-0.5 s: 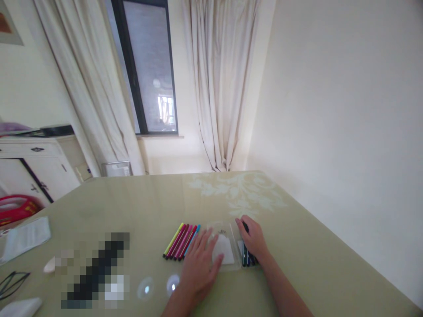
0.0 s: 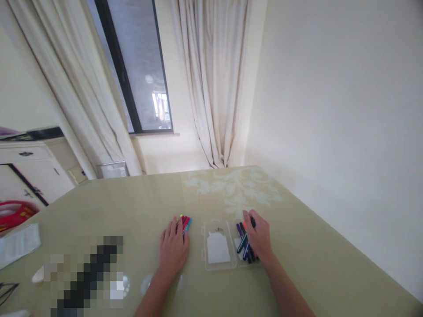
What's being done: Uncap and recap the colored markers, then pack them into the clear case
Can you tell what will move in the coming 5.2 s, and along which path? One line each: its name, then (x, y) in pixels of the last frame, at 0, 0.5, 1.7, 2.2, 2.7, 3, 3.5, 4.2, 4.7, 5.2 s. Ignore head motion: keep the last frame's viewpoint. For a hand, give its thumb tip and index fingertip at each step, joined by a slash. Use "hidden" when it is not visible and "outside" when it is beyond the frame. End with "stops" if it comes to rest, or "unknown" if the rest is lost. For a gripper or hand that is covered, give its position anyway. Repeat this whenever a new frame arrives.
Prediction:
dark green marker: (243, 242) (228, 246) hidden (182, 231) stops
dark blue marker: (247, 249) (229, 260) hidden (184, 233) stops
dark purple marker: hidden hidden hidden hidden (248, 246) (220, 248) (205, 243) (185, 236) stops
black marker: hidden hidden hidden hidden (252, 248) (222, 250) (207, 245) (187, 238) stops
left hand: (182, 233)/(181, 218) (216, 254)/(214, 230) (181, 234)/(184, 228) (226, 273)/(223, 246) (226, 272)/(224, 246) (220, 257)/(216, 231) (189, 234)/(189, 221) (221, 267)/(223, 245) (222, 269)/(225, 247) (188, 232)/(176, 220)
right hand: (244, 213)/(248, 226) (231, 220)/(231, 233) (236, 220)/(236, 228) (234, 219)/(237, 225) (242, 212)/(248, 226) (229, 220)/(228, 234) (244, 215)/(244, 225) (243, 219)/(245, 226) stops

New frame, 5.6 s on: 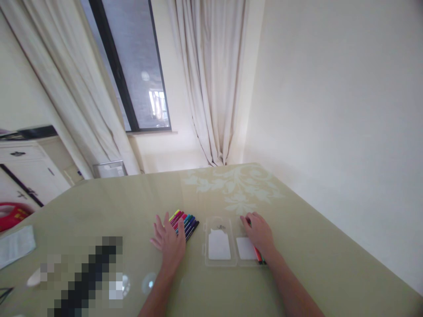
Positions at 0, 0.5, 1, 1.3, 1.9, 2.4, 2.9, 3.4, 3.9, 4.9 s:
clear plastic case: (235, 243) (235, 243) (235, 243) (235, 243) (238, 244) (269, 235) stops
orange marker: (256, 249) (256, 249) (256, 249) (232, 240) (192, 231) (190, 236) (190, 236) (191, 233) (192, 231) (194, 240)
bright green marker: (258, 242) (258, 242) (258, 242) (233, 241) (195, 231) (194, 234) (201, 239) (196, 240) (198, 255) (198, 255)
bright green marker cap: hidden hidden hidden hidden hidden hidden (213, 240) (236, 216) (217, 217) (217, 218)
left hand: (178, 219)/(168, 213) (191, 225)/(188, 212) (230, 267)/(228, 245) (229, 256)/(225, 231) (192, 236)/(194, 225) (192, 236)/(195, 231) (204, 239)/(206, 238) (201, 237)/(202, 236) (199, 234)/(199, 237) (197, 235)/(196, 237)
right hand: (243, 216)/(246, 225) (242, 216)/(245, 223) (245, 208)/(255, 221) (245, 208)/(246, 223) (236, 225)/(233, 217) (254, 215)/(249, 209) (213, 239)/(206, 242) (237, 217)/(232, 216) (222, 217)/(218, 218) (228, 212)/(225, 214)

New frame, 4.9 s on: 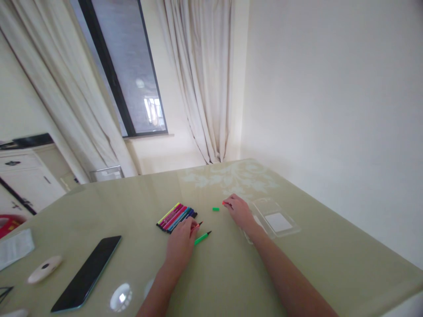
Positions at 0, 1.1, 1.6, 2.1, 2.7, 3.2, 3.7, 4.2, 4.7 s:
dark blue marker: hidden hidden hidden hidden hidden (184, 218) (199, 218) (189, 224) (186, 228)
black marker: hidden (201, 219) (193, 228) (192, 232) stops
dark purple marker cap: hidden hidden hidden hidden (227, 198) (225, 207) stops
left hand: (197, 225)/(197, 228) (199, 220)/(200, 222) (190, 223)/(192, 227) (184, 224)/(185, 227) (187, 220)/(190, 222) (179, 225)/(181, 226) (196, 221)/(198, 221) (189, 222)/(189, 225) (178, 223)/(178, 225)
right hand: (226, 203)/(223, 205) (212, 214)/(209, 215) (225, 207)/(223, 207) (215, 207)/(213, 206) (225, 200)/(221, 201) (226, 203)/(223, 204) (205, 218)/(201, 217) (221, 204)/(220, 209) (226, 203)/(224, 203)

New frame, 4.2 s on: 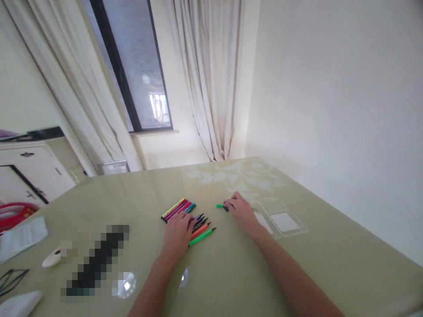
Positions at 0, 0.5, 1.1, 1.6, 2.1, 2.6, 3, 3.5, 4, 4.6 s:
red marker: (181, 214) (181, 214) (181, 214) (181, 214) (181, 214) (181, 214) (181, 214) (182, 213) (182, 212) (189, 210)
light blue marker: (184, 214) (184, 214) (184, 214) (185, 214) (187, 213) (205, 216) (199, 216) (186, 221) stops
dark green marker: hidden (187, 213) (204, 217) (188, 216) (190, 224) stops
light blue marker cap: hidden hidden hidden hidden hidden hidden (216, 208) (220, 200) stops
left hand: (194, 218)/(194, 221) (182, 218)/(183, 221) (202, 217)/(205, 218) (189, 216)/(189, 217) (180, 217)/(182, 218) (199, 216)/(202, 217) (194, 213)/(196, 217) (182, 213)/(184, 214) (178, 215)/(178, 217) (184, 213)/(188, 213)
right hand: (225, 202)/(224, 206) (231, 201)/(229, 201) (212, 214)/(208, 214) (231, 198)/(229, 197) (231, 201)/(230, 201) (212, 213)/(210, 212) (218, 207)/(214, 208) (227, 206)/(221, 200) (223, 204)/(218, 202) (217, 207)/(213, 201)

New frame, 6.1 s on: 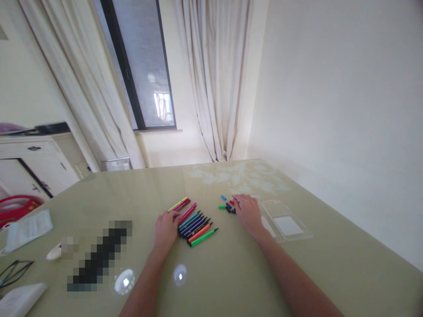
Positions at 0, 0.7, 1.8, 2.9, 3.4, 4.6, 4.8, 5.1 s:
brown marker: (180, 208) (180, 208) (180, 208) (205, 213) (184, 216) stops
pink marker: (186, 214) (199, 209) (190, 218) hidden (188, 220) stops
left hand: (178, 215)/(181, 216) (191, 212)/(194, 212) (188, 214)/(187, 216) (201, 213)/(203, 215) (179, 211)/(178, 213) (172, 207)/(176, 210) (169, 210)/(170, 209) (167, 212)/(168, 213)
right hand: (236, 199)/(232, 199) (220, 206)/(217, 199) (236, 199)/(230, 199) (218, 211)/(213, 210) (234, 200)/(230, 200) (232, 199)/(228, 199) (232, 202)/(227, 198) (229, 203)/(224, 199)

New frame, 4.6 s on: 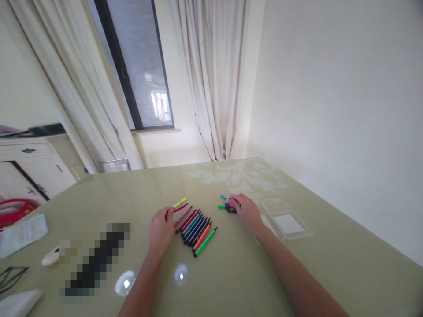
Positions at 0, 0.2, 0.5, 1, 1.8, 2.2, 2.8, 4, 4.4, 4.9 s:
yellow marker: (176, 206) (176, 206) (175, 208) (176, 207) (186, 205) (169, 214) stops
orange marker: (203, 236) (203, 236) (203, 236) (203, 236) (203, 236) (203, 236) (203, 236) (203, 236) (189, 228) (197, 225)
orange marker cap: (237, 200) (237, 200) (237, 200) (237, 200) (237, 200) (237, 200) (237, 200) (238, 198) (238, 198) (224, 207)
yellow marker cap: hidden hidden hidden hidden (219, 203) (231, 198) (222, 201) stops
left hand: (171, 208)/(175, 211) (168, 211)/(169, 210) (166, 213)/(167, 214) (165, 209)/(167, 211) (180, 205)/(180, 205) (166, 213)/(166, 213) (211, 230)/(201, 214) (192, 226)/(191, 226) (192, 227)/(191, 228) (200, 224)/(201, 224)
right hand: (232, 198)/(228, 198) (231, 201)/(226, 198) (228, 202)/(223, 199) (219, 209)/(214, 204) (224, 204)/(217, 200) (233, 200)/(230, 198) (245, 192)/(240, 189) (240, 196)/(238, 200) (243, 197)/(239, 199) (223, 208)/(222, 205)

